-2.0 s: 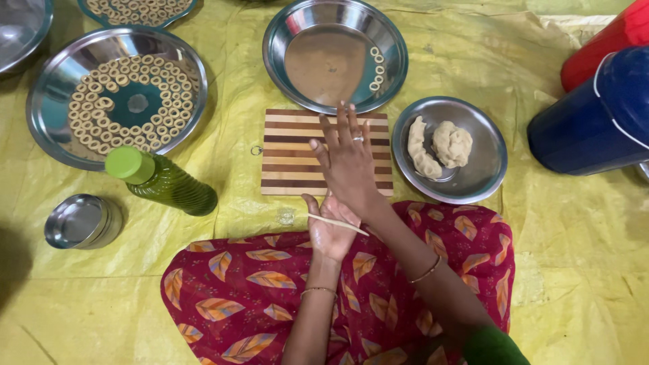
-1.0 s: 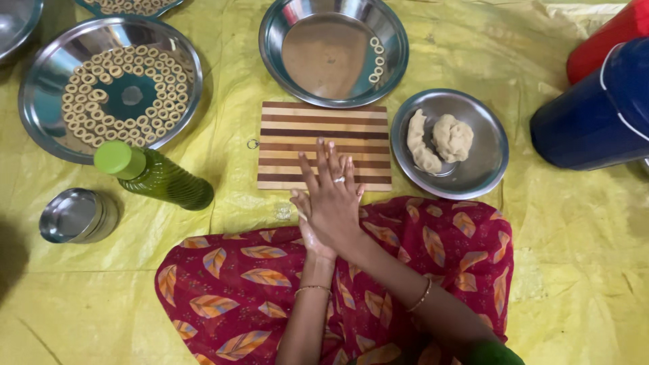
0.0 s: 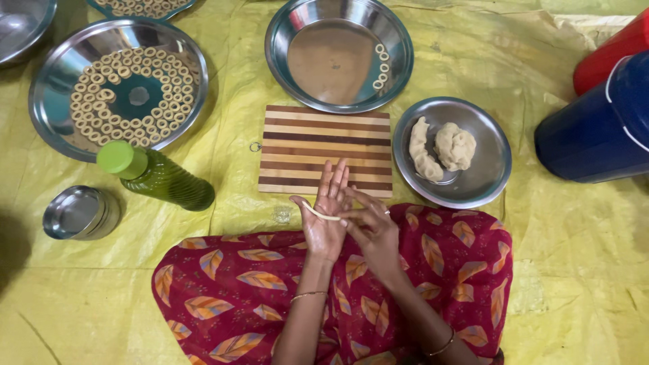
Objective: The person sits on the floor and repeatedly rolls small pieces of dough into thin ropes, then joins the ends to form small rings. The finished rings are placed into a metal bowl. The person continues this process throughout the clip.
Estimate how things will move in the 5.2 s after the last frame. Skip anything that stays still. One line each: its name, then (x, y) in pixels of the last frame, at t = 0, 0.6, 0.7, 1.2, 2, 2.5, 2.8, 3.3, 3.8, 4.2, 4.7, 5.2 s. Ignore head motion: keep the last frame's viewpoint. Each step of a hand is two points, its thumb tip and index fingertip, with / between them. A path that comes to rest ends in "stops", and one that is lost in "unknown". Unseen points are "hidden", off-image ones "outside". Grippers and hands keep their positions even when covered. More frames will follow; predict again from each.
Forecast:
thin dough rope shaped into a ring: (323, 216) (376, 198) (377, 197) (367, 194) (368, 197) (369, 198) (371, 196) (371, 197) (371, 195) (371, 199) (353, 195) (380, 203)
left hand: (287, 194)/(329, 160) (352, 209)/(359, 207) (354, 211)/(360, 208) (357, 205)/(359, 200) (360, 205)/(366, 197) (359, 206)/(369, 197) (358, 205)/(369, 196) (356, 205)/(369, 197) (352, 207)/(371, 197) (365, 206)/(368, 200) (350, 197)/(353, 188) (368, 201)/(375, 197)
right hand: (345, 218)/(344, 211) (394, 198)/(390, 194) (396, 196)/(393, 193) (383, 203)/(381, 195) (372, 208)/(375, 196) (373, 208)/(377, 197) (374, 206)/(378, 195) (373, 207)/(377, 194) (374, 207)/(378, 194) (376, 207)/(380, 193) (451, 168)/(438, 159) (423, 168)/(414, 159)

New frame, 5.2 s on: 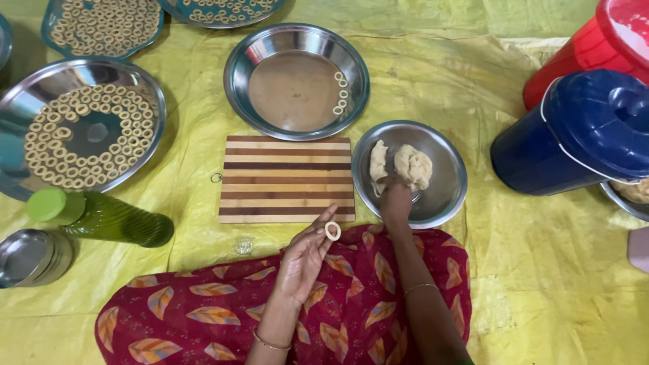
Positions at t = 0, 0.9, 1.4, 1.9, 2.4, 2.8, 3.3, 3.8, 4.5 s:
thin dough rope shaped into a ring: (333, 231) (352, 248) (355, 253) (352, 257) (348, 260) (289, 224) (308, 111) (313, 118) (318, 126)
left hand: (320, 230)/(329, 225) (342, 253)/(347, 244) (342, 257)/(334, 229) (343, 260)/(333, 230) (344, 261)/(334, 229) (288, 226)/(283, 209) (307, 115)/(304, 103) (313, 129)/(318, 119) (312, 123)/(315, 117)
right hand: (390, 189)/(381, 180) (364, 260)/(366, 245) (367, 263)/(369, 248) (365, 266)/(365, 248) (361, 268)/(361, 250) (372, 249)/(374, 232) (367, 250)/(368, 236) (360, 271)/(362, 259) (362, 280)/(362, 268)

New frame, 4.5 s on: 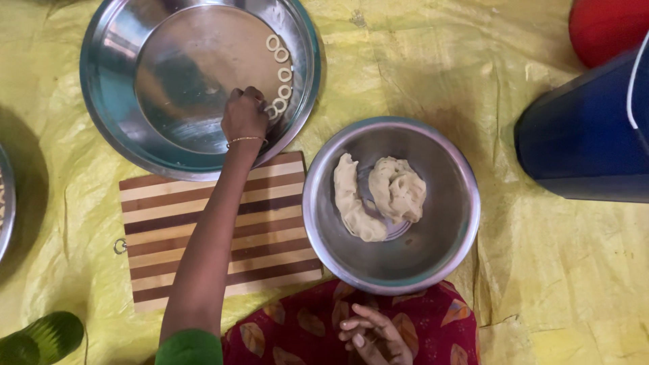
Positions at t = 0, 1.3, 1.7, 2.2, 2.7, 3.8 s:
elongated lump of dough: (352, 204) (352, 204) (352, 204) (352, 204) (352, 204) (348, 191)
left hand: (260, 110)/(262, 100) (263, 89)/(266, 86) (258, 93)/(258, 91) (260, 108)/(262, 104) (265, 95)/(267, 89) (359, 212)/(370, 202)

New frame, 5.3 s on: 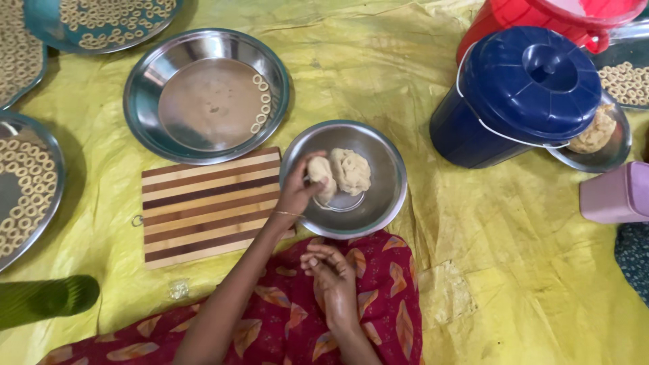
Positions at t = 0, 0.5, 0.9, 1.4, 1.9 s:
elongated lump of dough: (321, 178) (300, 286) (244, 294) (221, 303) (221, 296)
left hand: (329, 182)/(328, 156) (258, 289)/(265, 264) (229, 306)/(259, 273) (187, 289)/(206, 276) (185, 290)/(205, 273)
right hand: (313, 256)/(309, 246) (360, 237)/(339, 245) (207, 309)/(230, 266) (325, 188)/(328, 168) (340, 188)/(338, 186)

